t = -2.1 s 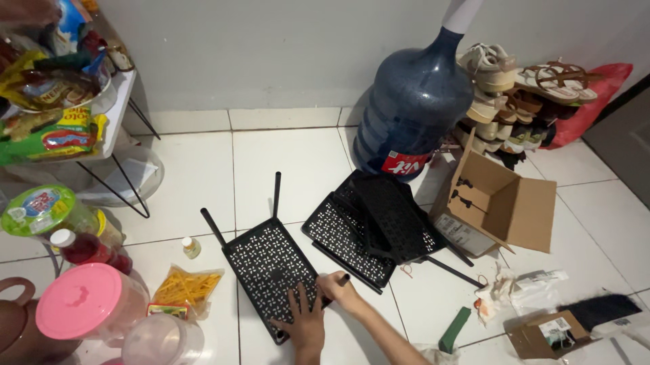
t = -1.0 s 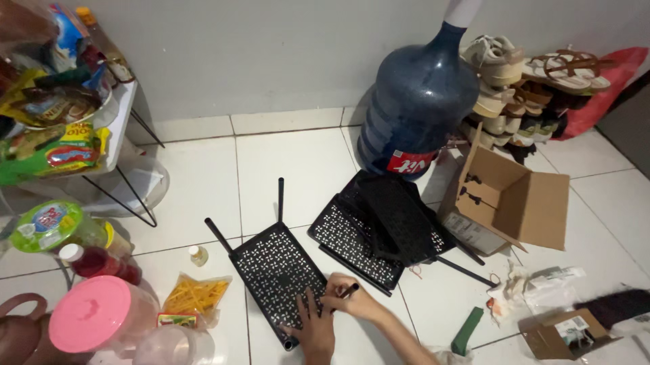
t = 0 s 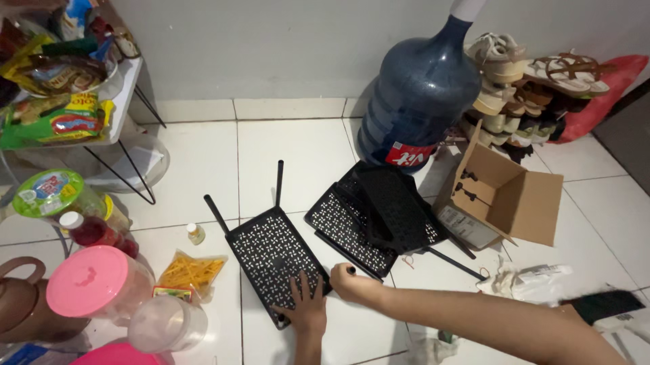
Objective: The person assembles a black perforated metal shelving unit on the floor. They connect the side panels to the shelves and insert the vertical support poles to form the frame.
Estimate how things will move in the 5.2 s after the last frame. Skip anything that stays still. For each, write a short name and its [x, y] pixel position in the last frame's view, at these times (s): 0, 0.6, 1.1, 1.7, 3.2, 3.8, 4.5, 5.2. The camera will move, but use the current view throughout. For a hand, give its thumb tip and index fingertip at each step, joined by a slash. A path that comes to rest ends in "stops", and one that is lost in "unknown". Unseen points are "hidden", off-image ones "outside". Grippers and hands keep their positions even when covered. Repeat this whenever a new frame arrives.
black perforated shelf tray: [399, 209] [399, 209] [399, 209] [399, 209] [399, 209] [400, 204] [424, 211] [347, 205]
black support pole: [342, 277] [346, 277] [344, 285] [344, 272] hidden [339, 274] [339, 274] [330, 263]
left hand: [326, 296]/[319, 277] [328, 298]/[322, 278] [321, 294]/[320, 275] [325, 294]/[319, 276] [324, 296]/[317, 276] [325, 294]/[319, 275] [351, 274]/[331, 250] [341, 258]/[341, 248]
right hand: [347, 272]/[349, 269] [356, 277]/[358, 275] [341, 282]/[339, 284] [343, 285]/[344, 278] [310, 241]/[320, 227] [378, 211]/[392, 202] [429, 257]/[430, 246] [376, 268]/[391, 260]

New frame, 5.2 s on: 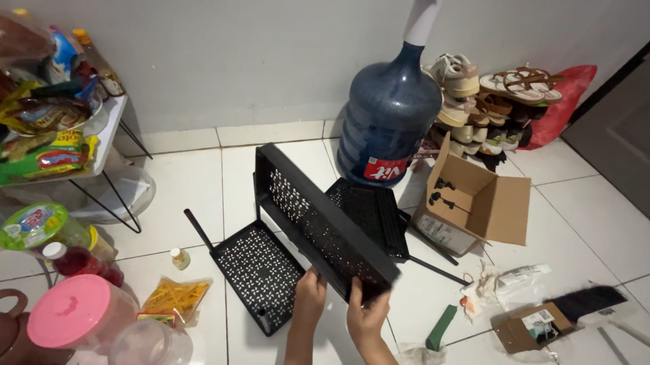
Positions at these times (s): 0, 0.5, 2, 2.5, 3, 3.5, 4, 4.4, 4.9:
black perforated shelf tray: [325, 223] [331, 220] [333, 210] [328, 210] [385, 211] [376, 224] [379, 217] stops
black support pole: [314, 281] [317, 274] [318, 272] [319, 275] [318, 279] [318, 279] [319, 284] [326, 285] [326, 276]
left hand: [324, 275]/[323, 266] [324, 271]/[325, 265] [324, 271]/[324, 268] [325, 273]/[324, 270] [319, 299]/[305, 279] [300, 317]/[298, 302] [302, 317]/[301, 309] [304, 316]/[302, 306] [308, 318]/[301, 300]
right hand: [356, 282]/[369, 273] [363, 277]/[374, 276] [363, 278]/[373, 272] [360, 276]/[370, 271] [404, 246]/[406, 249] [404, 252]/[418, 254] [299, 276]/[313, 288] [322, 266]/[319, 288] [310, 270]/[315, 275]

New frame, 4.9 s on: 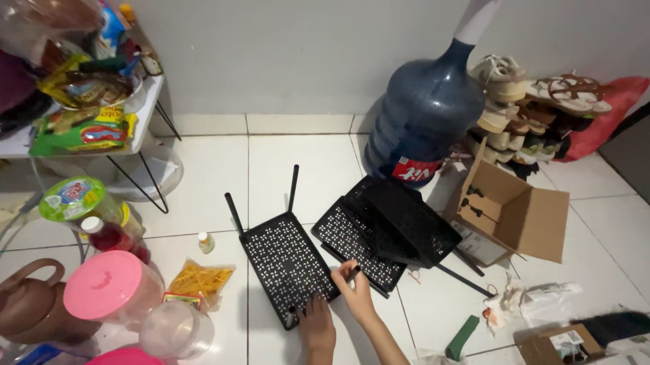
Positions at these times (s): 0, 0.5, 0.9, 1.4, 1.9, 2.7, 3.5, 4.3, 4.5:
black perforated shelf tray with upright poles: [287, 268] [275, 283] [272, 289] [285, 296] [286, 293] [281, 299] stops
black support pole: [349, 278] [312, 319] [277, 342] [251, 351] [243, 343] [239, 350] stops
black support pole: [294, 189] [305, 206] [328, 228] [353, 264] [357, 273] [351, 282] [357, 285] stops
left hand: [325, 318]/[319, 299] [320, 314]/[310, 310] [281, 323]/[285, 325] [264, 329]/[265, 335] [250, 330]/[244, 329] [324, 317]/[325, 298] [323, 316]/[327, 298] [327, 318]/[329, 301] [327, 321]/[328, 300]
right hand: [336, 271]/[339, 276] [313, 330]/[307, 305] [336, 257]/[354, 232] [345, 243]/[351, 266] [348, 250]/[352, 274] [341, 310]/[341, 299] [349, 298]/[353, 291] [370, 325]/[377, 317] [398, 233]/[404, 234]

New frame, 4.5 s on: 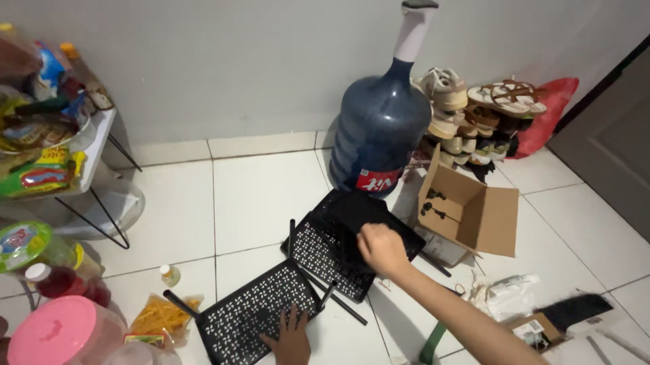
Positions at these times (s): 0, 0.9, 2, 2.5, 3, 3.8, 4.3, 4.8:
black perforated shelf tray: [376, 226] [297, 184] [254, 274] [258, 275] [261, 274] [262, 269] stops
black support pole: outside outside hidden hidden hidden [186, 350] [202, 359] [201, 358]
left hand: [303, 332]/[303, 311] [198, 246]/[196, 247] [165, 296]/[167, 281] [171, 292]/[172, 280] [168, 293]/[172, 283] [184, 334]/[190, 326] [234, 343]/[227, 336] [232, 340]/[227, 334]
right hand: [361, 239]/[366, 238] [338, 234]/[337, 227] [291, 300]/[293, 297] [297, 304]/[297, 300] [300, 305]/[300, 300] [283, 316]/[276, 301] [221, 350]/[196, 346] [213, 354]/[190, 350]

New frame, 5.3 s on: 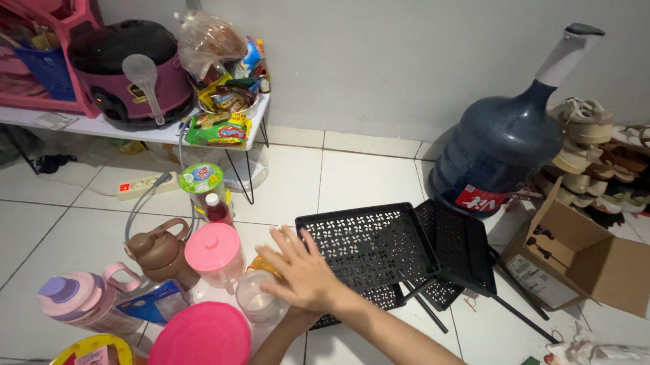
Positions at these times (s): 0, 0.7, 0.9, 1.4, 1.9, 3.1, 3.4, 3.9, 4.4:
black perforated shelf tray: [367, 249] [367, 252] [373, 253] [373, 253] [370, 250] [374, 254] [371, 252] [375, 261] [364, 260]
black support pole: [417, 289] [417, 289] [417, 289] [417, 289] hidden hidden hidden hidden [431, 291]
left hand: [335, 298]/[324, 270] [334, 299]/[327, 275] [335, 300]/[328, 279] [330, 317]/[333, 284] [303, 245]/[301, 232] [302, 242]/[305, 237] [298, 244]/[301, 239] [305, 216]/[302, 200] [421, 287]/[432, 275]
right hand: [262, 287]/[260, 246] [262, 276]/[273, 226] [266, 266]/[276, 217] [290, 242]/[295, 211] [320, 220]/[313, 215] [271, 163]/[285, 123] [269, 200]/[285, 170] [494, 188]/[482, 186] [425, 290]/[420, 288]

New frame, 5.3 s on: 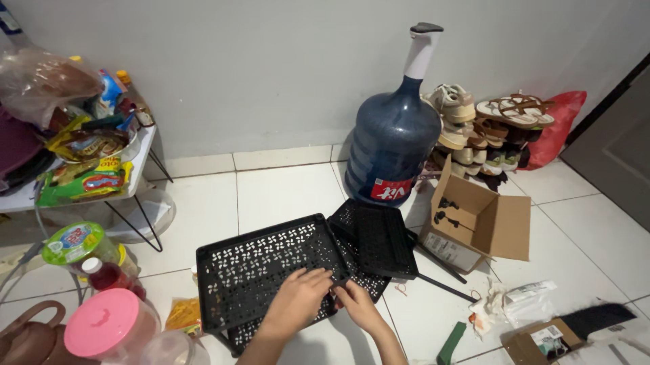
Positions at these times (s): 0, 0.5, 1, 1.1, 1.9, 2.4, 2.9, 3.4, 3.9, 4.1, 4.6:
black perforated shelf tray with upright poles: [281, 321] [281, 321] [281, 321] [281, 321] [265, 306] [273, 296] [288, 265] stops
black perforated shelf tray: [270, 273] [268, 268] [268, 266] [268, 267] [254, 256] [265, 251] [284, 227] stops
left hand: [316, 294]/[328, 284] [318, 290]/[323, 283] [314, 289]/[321, 285] [314, 290]/[322, 283] [296, 287]/[291, 289] [328, 281]/[332, 257] [322, 264]/[324, 261] [307, 278]/[313, 247] [303, 274]/[306, 246] [302, 274]/[305, 246] [305, 281]/[304, 248]
right hand: [337, 289]/[332, 290] [365, 205]/[383, 178] [322, 213]/[348, 185] [331, 202]/[359, 173] [341, 261]/[343, 238] [335, 259]/[335, 250] [327, 269]/[328, 265] [352, 243]/[359, 224] [328, 153]/[356, 119] [315, 178]/[339, 149] [330, 212]/[335, 205]

